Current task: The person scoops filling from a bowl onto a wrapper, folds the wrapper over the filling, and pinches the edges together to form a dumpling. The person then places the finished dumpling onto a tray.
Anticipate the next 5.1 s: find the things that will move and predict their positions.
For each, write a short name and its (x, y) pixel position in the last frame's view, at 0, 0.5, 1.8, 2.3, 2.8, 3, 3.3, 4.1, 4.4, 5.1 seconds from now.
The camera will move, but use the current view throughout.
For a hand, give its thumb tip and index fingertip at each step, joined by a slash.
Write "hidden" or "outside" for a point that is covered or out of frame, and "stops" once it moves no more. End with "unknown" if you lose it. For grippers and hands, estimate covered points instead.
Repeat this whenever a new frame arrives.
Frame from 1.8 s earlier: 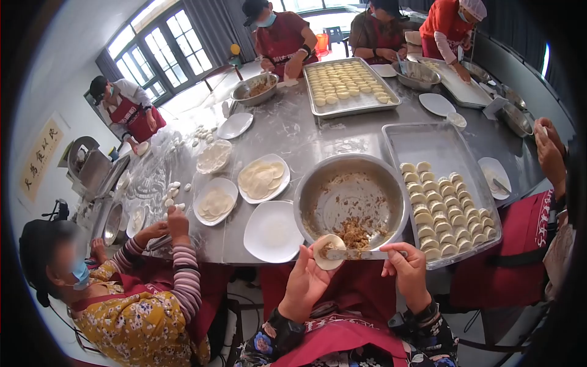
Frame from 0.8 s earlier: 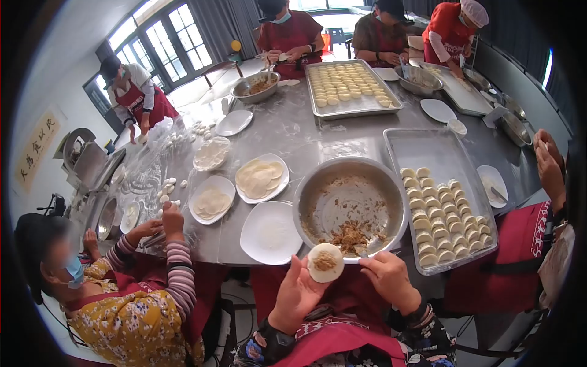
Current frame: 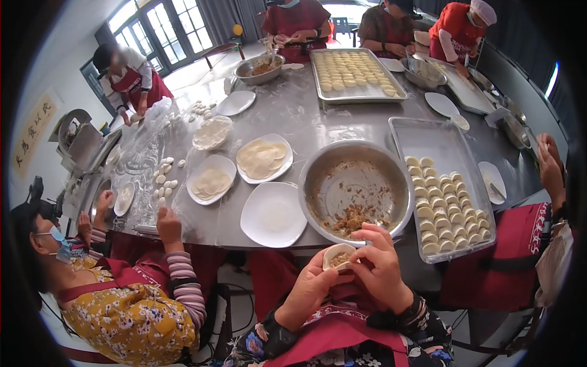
left hand: (334, 267)/(343, 248) (334, 275)/(335, 250) (341, 271)/(345, 254) (344, 271)/(348, 255) (344, 273)/(349, 255) (337, 268)/(336, 244) stops

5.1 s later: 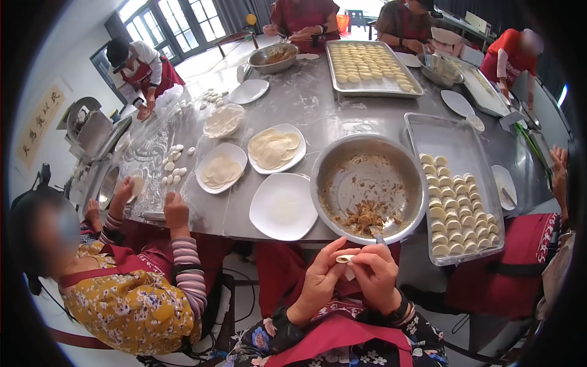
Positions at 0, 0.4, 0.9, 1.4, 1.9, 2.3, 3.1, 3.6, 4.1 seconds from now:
round dumpling wrapper with filling: (347, 263) (347, 263) (347, 260) (351, 264) (355, 277) (354, 279) (347, 276) (362, 272) (352, 273)
left hand: (345, 263)/(346, 240) (346, 265)/(351, 248) (345, 267)/(344, 238) (347, 269)/(347, 243) (351, 273)/(351, 248) (352, 274)/(355, 255) (352, 282)/(350, 257) (335, 265)/(362, 256) (330, 258)/(360, 253)
right hand: (351, 262)/(355, 258) (350, 261)/(353, 257) (348, 258)/(353, 253) (347, 262)/(350, 247) (348, 270)/(345, 261) (347, 273)/(340, 267) (349, 273)/(345, 265) (366, 268)/(364, 252) (356, 269)/(355, 253)

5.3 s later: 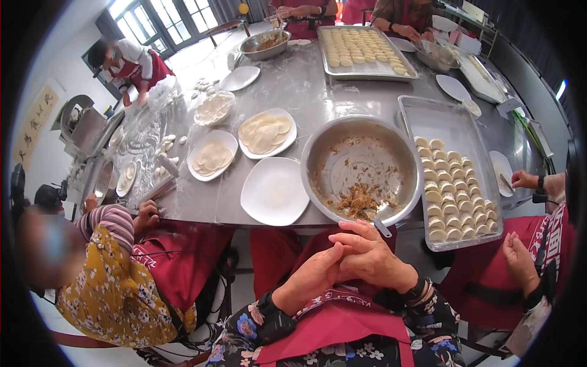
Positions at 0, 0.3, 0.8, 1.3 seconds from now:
round dumpling wrapper with filling: (350, 263) (351, 265) (366, 253) (375, 255)
left hand: (336, 243)/(362, 246) (339, 240)/(369, 245) (334, 232)/(371, 232) (340, 235)/(378, 236)
right hand: (345, 271)/(347, 266) (358, 264)/(356, 262) (369, 253)/(366, 237) (384, 252)/(378, 236)

